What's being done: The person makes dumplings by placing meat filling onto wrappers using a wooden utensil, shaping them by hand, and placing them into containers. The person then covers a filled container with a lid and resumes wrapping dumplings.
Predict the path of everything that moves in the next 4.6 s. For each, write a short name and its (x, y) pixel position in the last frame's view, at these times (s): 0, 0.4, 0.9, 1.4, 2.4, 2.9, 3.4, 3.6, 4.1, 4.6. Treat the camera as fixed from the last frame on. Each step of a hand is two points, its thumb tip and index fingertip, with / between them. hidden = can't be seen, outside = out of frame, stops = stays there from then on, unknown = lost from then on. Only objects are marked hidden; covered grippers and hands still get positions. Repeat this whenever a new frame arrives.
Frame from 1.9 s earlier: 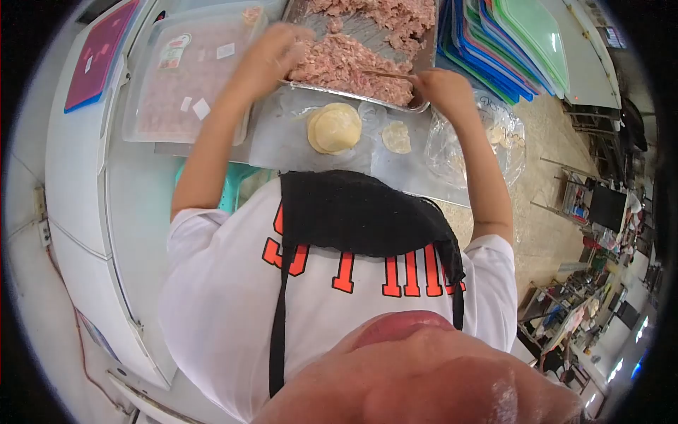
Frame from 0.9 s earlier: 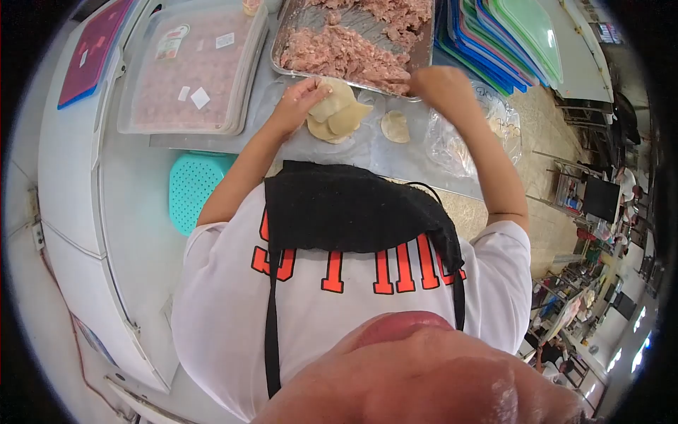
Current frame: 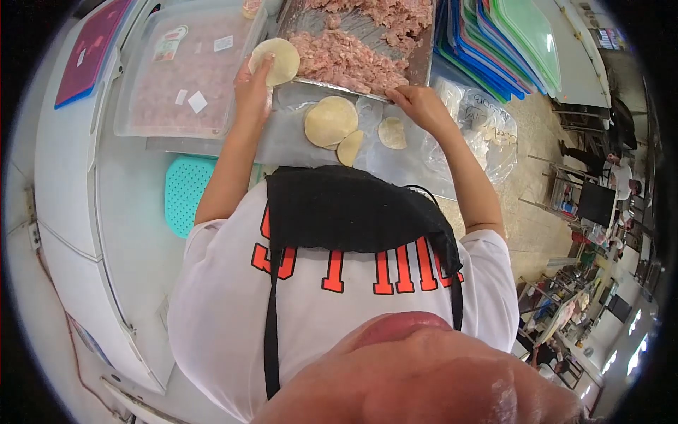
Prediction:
wooden spatula: (379, 90) (364, 86) (360, 58) (346, 53) (366, 65) (361, 56) (343, 50) (366, 58) (379, 66) (401, 86)
dumpling wrapper / dumpling: (275, 60) (266, 52) (332, 39) (318, 37) (320, 50) (320, 47) (296, 35) (245, 19) (233, 8) (233, 9)
left hand: (267, 51)/(271, 46) (255, 44)/(259, 37) (290, 19)/(323, 14) (283, 5)/(321, 8) (338, 64)/(328, 45) (336, 62)/(330, 45) (313, 51)/(310, 32) (256, 34)/(254, 15) (238, 12)/outside (247, 32)/(246, 13)
right hand: (392, 89)/(399, 96) (373, 88)/(380, 86) (378, 74)/(375, 65) (387, 76)/(382, 61) (397, 76)/(394, 68) (404, 74)/(401, 62) (376, 73)/(373, 59) (393, 82)/(391, 69) (391, 89)/(388, 79) (426, 83)/(437, 89)

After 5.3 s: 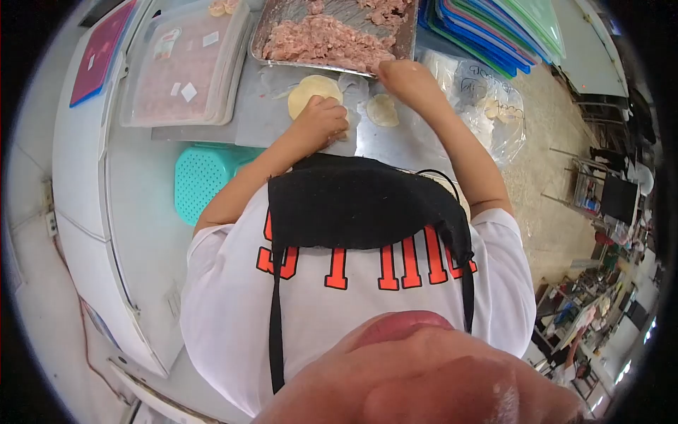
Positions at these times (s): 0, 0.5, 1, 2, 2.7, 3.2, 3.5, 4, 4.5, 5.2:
wooden spatula: hidden hidden hidden (343, 45) (320, 24) (312, 21) (346, 19) (336, 29) (357, 27) (359, 23)
dumpling wrapper / dumpling: hidden (320, 93) (287, 69) (229, 47) (297, 14) (288, 18) (288, 6) (299, 28) (282, 28) (278, 28)
left hand: (338, 134)/(343, 127) (313, 99)/(307, 96) (265, 50)/(274, 48) (216, 40)/(218, 33) (252, 3)/outside (248, 5)/(283, 1) outside (315, 46)/(314, 29) (302, 31)/(293, 7) (290, 41)/(289, 16)
right hand: (376, 68)/(387, 72) (375, 62)/(379, 61) (367, 46)/(380, 52) (345, 43)/(358, 45) (339, 39)/(338, 31) (349, 37)/(347, 26) (367, 25)/(365, 24) (374, 38)/(370, 27) (386, 39)/(383, 31) (390, 32)/(389, 23)

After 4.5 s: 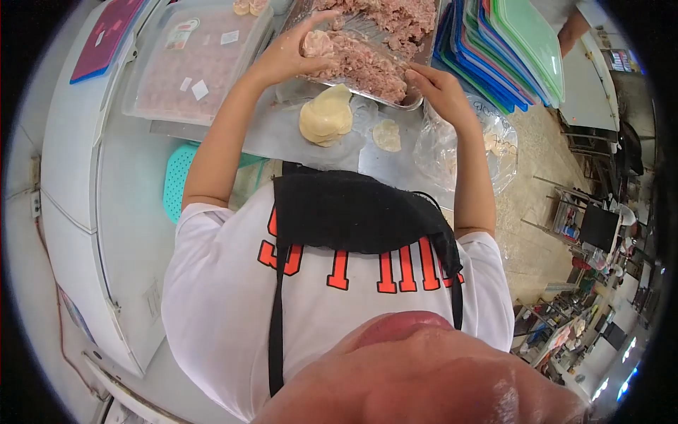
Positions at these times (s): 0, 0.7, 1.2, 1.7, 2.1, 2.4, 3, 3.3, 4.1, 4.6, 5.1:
wooden spatula: (383, 55) (386, 52) (330, 44) (388, 50) (379, 60) (386, 65) (385, 71) (374, 79) (355, 59) (335, 47) (354, 46)
dumpling wrapper / dumpling: (317, 45) (308, 42) (308, 30) (208, 10) (228, 6) stops
dumpling wrapper / dumpling: hidden hidden hidden hidden hidden (327, 106) (318, 103) (278, 72) (318, 42) (308, 35) (304, 37)
left hand: (336, 52)/(330, 25) (318, 58)/(319, 31) (317, 47)/(322, 24) (211, 15)/outside (229, 10)/outside (252, 13)/outside (315, 92)/(313, 88) (266, 56)/(273, 49) (282, 20)/(321, 18) (279, 8)/(314, 13) (331, 49)/(332, 11)
right hand: (410, 73)/(406, 63) (415, 66)/(414, 57) (371, 61)/(372, 46) (407, 72)/(405, 64) (399, 71)/(396, 73) (410, 67)/(423, 73) (404, 68)/(411, 74) (389, 81)/(397, 87) (376, 70)/(377, 62) (372, 71)/(369, 60) (395, 68)/(387, 67)

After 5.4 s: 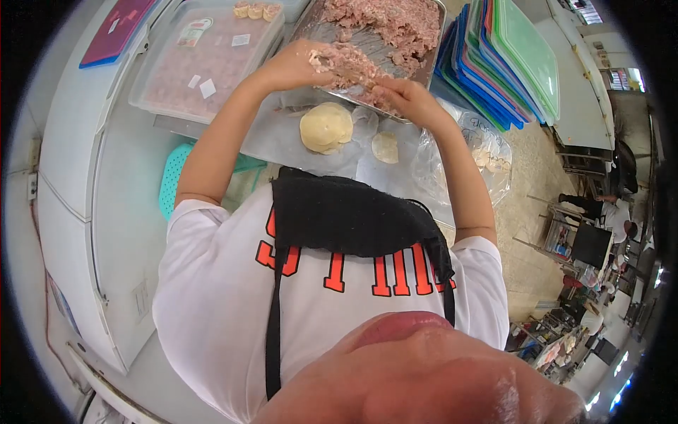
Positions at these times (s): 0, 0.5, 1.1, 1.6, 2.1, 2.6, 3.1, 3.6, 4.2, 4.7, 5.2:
wooden spatula: (360, 77) (384, 86) (354, 59) (367, 62) (390, 71) (395, 87) (393, 83) (368, 102) (373, 105) (360, 95) (343, 85)
dumpling wrapper / dumpling: (320, 59) (319, 50) (328, 45) (253, 14) (226, 11) stops
dumpling wrapper / dumpling: hidden hidden hidden hidden hidden (324, 122) (333, 123) (323, 103) (332, 121) (329, 117) (326, 101)
left hand: (333, 75)/(339, 58) (334, 72)/(336, 44) (338, 64)/(343, 38) (263, 22)/(259, 6) (231, 10)/outside (242, 11)/outside (326, 136)/(328, 122) (312, 95)/(314, 96) (324, 130)/(323, 124) (315, 118)/(316, 114) (324, 87)/(329, 86)
right hand: (378, 88)/(373, 82) (400, 89)/(401, 84) (395, 80)/(395, 67) (389, 82)/(389, 72) (401, 89)/(401, 84) (419, 92)/(426, 93) (420, 93)/(424, 95) (387, 104)/(393, 107) (397, 105)/(403, 106) (334, 83)/(345, 86) (338, 102)/(341, 106)

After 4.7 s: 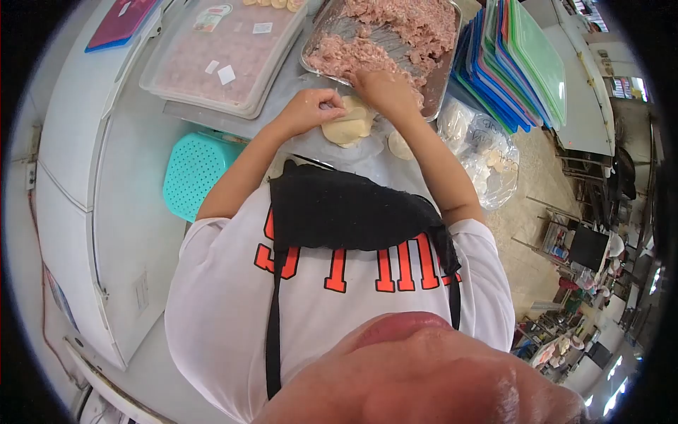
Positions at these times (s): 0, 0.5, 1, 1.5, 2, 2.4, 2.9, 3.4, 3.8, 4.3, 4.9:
wooden spatula: (384, 91) (371, 79) (373, 71) (366, 56) (385, 60) (397, 45) (402, 60) (386, 59) (403, 65) (406, 80) (375, 45)
dumpling wrapper / dumpling: (352, 110) (352, 94) (266, 53) (316, 56) (361, 40) (355, 31) (375, 37) (359, 41) (372, 43) (353, 46) (356, 27)
left hand: (341, 110)/(340, 107) (353, 80)/(356, 79) (247, 35)/(259, 23) (291, 40)/(310, 35) (319, 11)/(360, 16) outside/(360, 9) (382, 53)/(386, 33) (365, 51)/(359, 46) (385, 55)/(385, 28) (356, 61)/(356, 39) (361, 51)/(359, 34)
right hand: (359, 78)/(368, 81) (366, 96)/(367, 100) (379, 72)/(388, 79) (375, 64)/(368, 70) (410, 83)/(407, 73) (426, 66)/(422, 59) (428, 73)/(419, 66) (402, 76)/(403, 66) (429, 83)/(422, 75) (424, 88)/(425, 81) (415, 72)/(417, 59)

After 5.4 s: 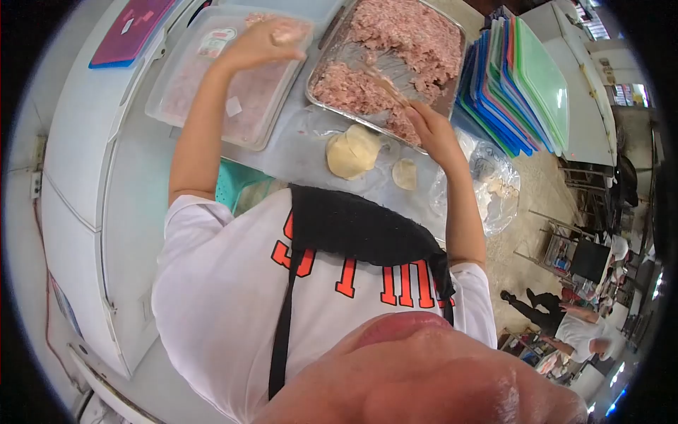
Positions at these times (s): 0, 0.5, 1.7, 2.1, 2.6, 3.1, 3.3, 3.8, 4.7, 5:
wooden spatula: (390, 89) (415, 96) (402, 136) (385, 123) (392, 125) (400, 127) (403, 127) (395, 104) (403, 105) (393, 112)
dumpling wrapper / dumpling: (286, 34) (237, 20) (244, 24) stops
dumpling wrapper / dumpling: hidden hidden (362, 142) (318, 113) (336, 144) (347, 135) (347, 117) (357, 84) (369, 91) (358, 97)
left hand: (299, 58)/(300, 31) (244, 19)/outside (355, 137)/(352, 131) (305, 99)/(309, 92) (337, 154)/(331, 131) (354, 138)/(349, 114) (350, 109)/(348, 97) (325, 54)/(361, 59) (389, 99)/(396, 72) (368, 113)/(368, 86)
right hand: (410, 109)/(408, 104) (426, 123)/(420, 119) (419, 141)/(422, 140) (401, 132)/(407, 133) (424, 143)/(427, 144) (415, 140)/(419, 143) (413, 132)/(413, 136) (416, 122)/(415, 109) (434, 130)/(425, 121) (415, 123)/(410, 112)

